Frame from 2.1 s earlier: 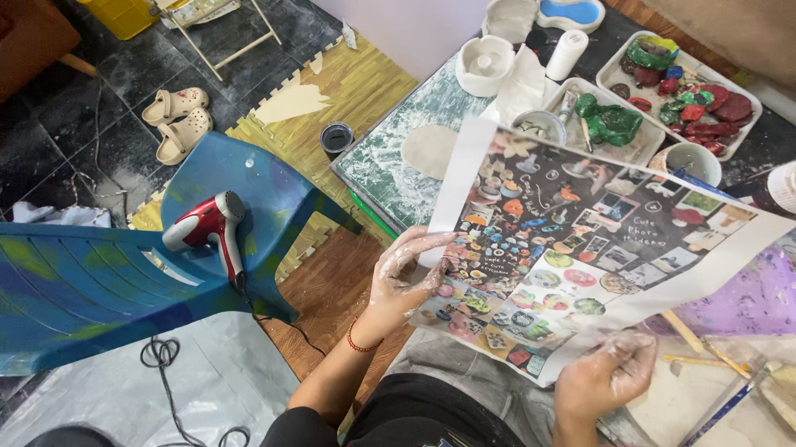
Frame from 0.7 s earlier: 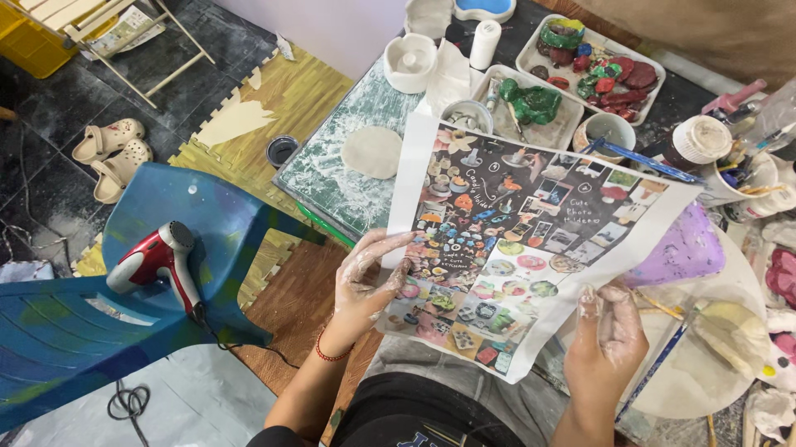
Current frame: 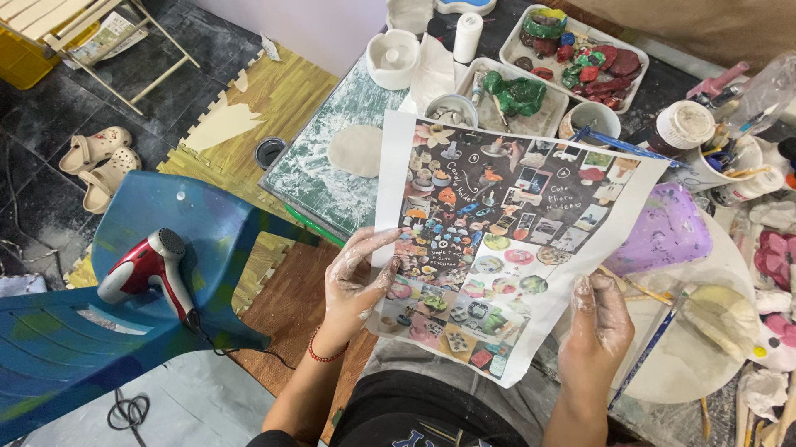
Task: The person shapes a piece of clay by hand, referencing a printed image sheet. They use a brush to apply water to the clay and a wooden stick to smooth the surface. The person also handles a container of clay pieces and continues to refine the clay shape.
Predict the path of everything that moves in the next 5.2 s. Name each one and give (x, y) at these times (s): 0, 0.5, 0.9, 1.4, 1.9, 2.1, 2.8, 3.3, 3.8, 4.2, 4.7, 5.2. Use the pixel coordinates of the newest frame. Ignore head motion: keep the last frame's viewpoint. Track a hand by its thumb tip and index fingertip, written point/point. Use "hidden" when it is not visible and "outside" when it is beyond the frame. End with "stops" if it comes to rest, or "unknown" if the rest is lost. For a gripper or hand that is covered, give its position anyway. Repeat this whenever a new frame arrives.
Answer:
printed image sheet: (491, 233) (490, 232) (483, 229) (390, 192) (379, 186) (395, 192) (427, 204) (431, 206) stops
clear plastic water cup: hidden hidden hidden (513, 176) (512, 171) (526, 169) (553, 163) (524, 174) stops
left hand: (394, 269)/(396, 236) (393, 268)/(393, 232) (386, 255)/(384, 227) (331, 233)/(322, 191) (330, 226)/(320, 188) (345, 228)/(338, 189) (381, 236)/(377, 192) (384, 239)/(375, 194) (434, 242)/(430, 223) (553, 317)/(569, 301) (600, 312)/(624, 305) (603, 308)/(619, 297)
right hand: (582, 286)/(578, 275) (577, 283)/(573, 275) (569, 277)/(565, 266) (507, 243)/(572, 204) (481, 195)/(558, 141) (491, 188)/(567, 141) (510, 180)/(600, 153) (487, 190)/(570, 152) (490, 226)/(574, 169) (655, 309)/(699, 273) (698, 348)/(742, 323) (685, 340)/(714, 318)

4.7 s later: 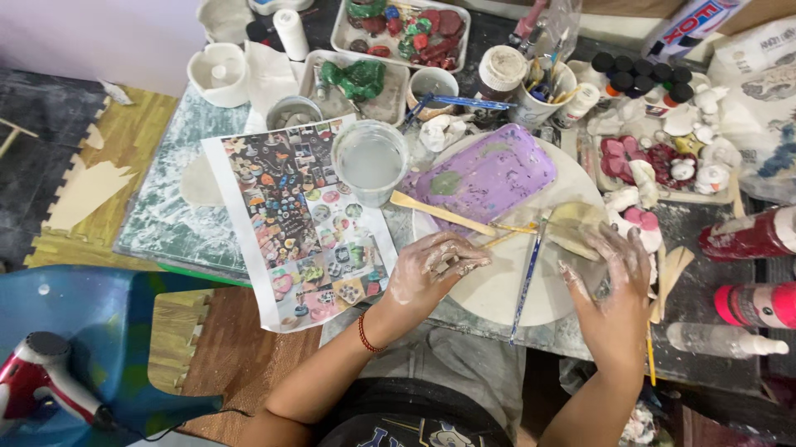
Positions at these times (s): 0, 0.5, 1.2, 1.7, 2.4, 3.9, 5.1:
left hand: (470, 269)/(483, 257) (470, 265)/(477, 251) (462, 277)/(486, 259) (483, 282)/(494, 262) (489, 277)/(502, 271) (484, 268)/(515, 263) (485, 272)/(501, 237)
right hand: (564, 270)/(587, 237) (551, 267)/(565, 240) (540, 272)/(550, 247) (538, 274)/(548, 249) (513, 290)/(523, 271) (528, 275)/(535, 257) (521, 273)/(535, 254)

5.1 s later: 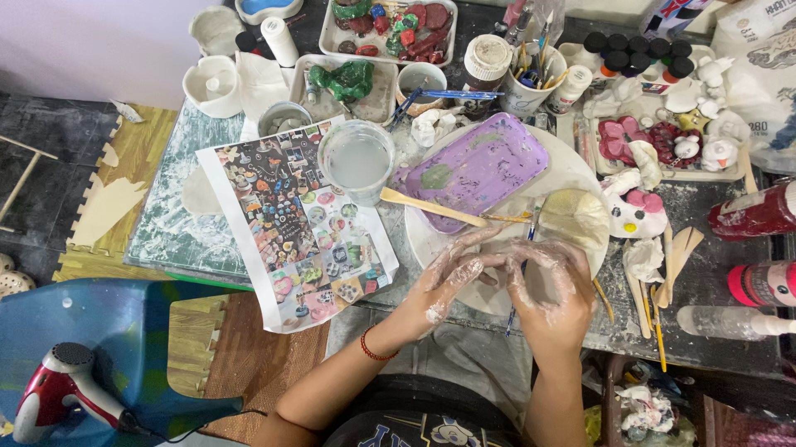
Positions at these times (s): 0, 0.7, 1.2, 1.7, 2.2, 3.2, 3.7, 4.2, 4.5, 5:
left hand: (473, 266)/(490, 230) (487, 288)/(492, 247) (492, 296)/(492, 281) (493, 291)/(497, 285) (492, 296)/(497, 289) (442, 250)/(434, 255) (455, 257)/(461, 236) (461, 246)/(463, 218) (459, 245)/(463, 217) (449, 249)/(436, 205)
right hand: (513, 266)/(525, 245) (584, 272)/(576, 272) (580, 266)/(574, 268) (574, 268)/(568, 276) (550, 267)/(549, 272) (540, 281)/(537, 285) (533, 277)/(534, 288) (518, 270)/(510, 254) (512, 266)/(507, 247) (413, 174)/(411, 158)

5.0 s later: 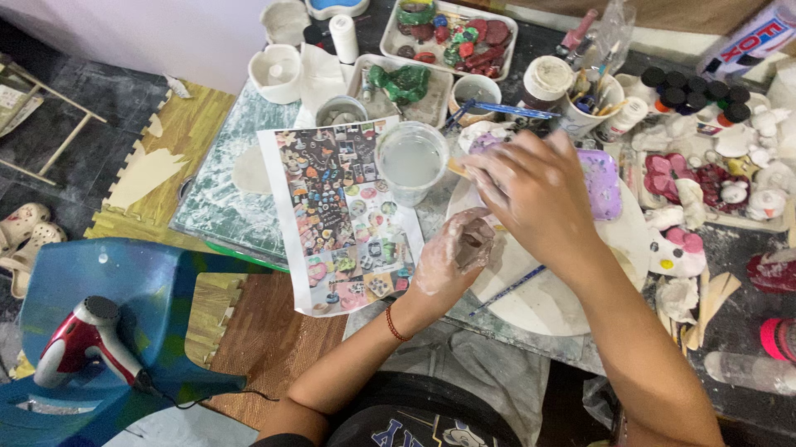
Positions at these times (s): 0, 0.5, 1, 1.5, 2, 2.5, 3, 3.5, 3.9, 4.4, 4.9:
left hand: (489, 254)/(484, 210) (459, 257)/(450, 208) (487, 262)/(483, 217) (529, 261)/(529, 224) (540, 278)/(549, 253) (546, 282)/(554, 259) (543, 283)/(554, 261) (543, 280)/(555, 264) (542, 277)/(556, 261) (521, 269)/(545, 248) (446, 261)/(454, 234)
right hand: (473, 176)/(473, 160) (440, 159)/(442, 150) (606, 201)/(606, 191) (692, 251)/(688, 230) (628, 304)/(624, 290) (584, 299)/(585, 281) (580, 305)/(581, 290) (578, 308)/(581, 291) (575, 305)/(579, 289) (578, 305)/(579, 291) (549, 283)/(540, 267)

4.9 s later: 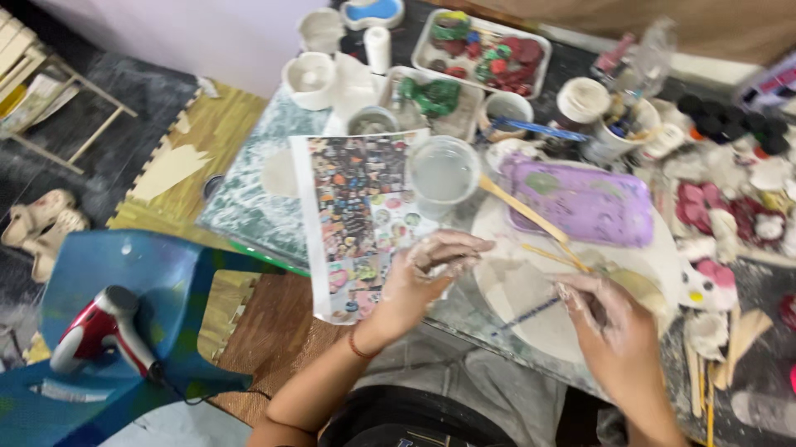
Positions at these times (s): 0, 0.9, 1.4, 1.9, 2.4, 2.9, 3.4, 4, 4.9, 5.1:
small tub of clay pieces: (371, 123) (371, 123) (362, 145) (357, 105) (382, 77) (561, 290) (589, 346) (563, 332) stops
left hand: (464, 270)/(474, 243) (333, 125)/(330, 112) (342, 171)/(322, 158) (347, 176)/(325, 171) (330, 103)/(337, 85) (459, 255)/(483, 231) (532, 268)/(524, 224) (547, 259)/(553, 233) (542, 194)/(612, 209) (539, 190)/(617, 208)
right hand: (567, 295)/(558, 278) (355, 120)/(360, 109) (378, 131)/(378, 123) (374, 96)/(381, 86) (405, 63)/(419, 52) (598, 287)/(610, 261) (630, 354)/(639, 331) (603, 341)/(617, 317) (660, 297)/(653, 294) (664, 305)/(657, 303)

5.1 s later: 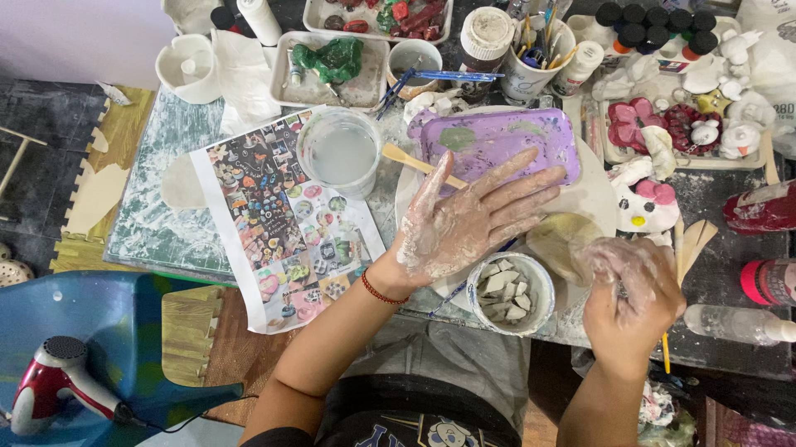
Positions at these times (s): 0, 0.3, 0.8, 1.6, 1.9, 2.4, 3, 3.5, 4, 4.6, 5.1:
left hand: (444, 149)/(536, 153) (448, 152)/(541, 152) (481, 227)/(536, 155) (480, 178)/(527, 207) (407, 163)/(536, 135) (427, 179)/(541, 140) (442, 178)/(546, 140) (446, 166)/(548, 134) (456, 169)/(556, 144) (524, 182)/(597, 170) (503, 291)/(505, 217)
right hand: (600, 248)/(594, 247) (620, 220)/(613, 197) (600, 215)/(598, 189) (596, 241)/(600, 226) (515, 294)/(523, 254) (486, 303)/(505, 259) (497, 327)/(505, 287) (484, 324)/(493, 279) (509, 316)/(525, 273) (514, 340)/(519, 299) (516, 328)/(543, 310)

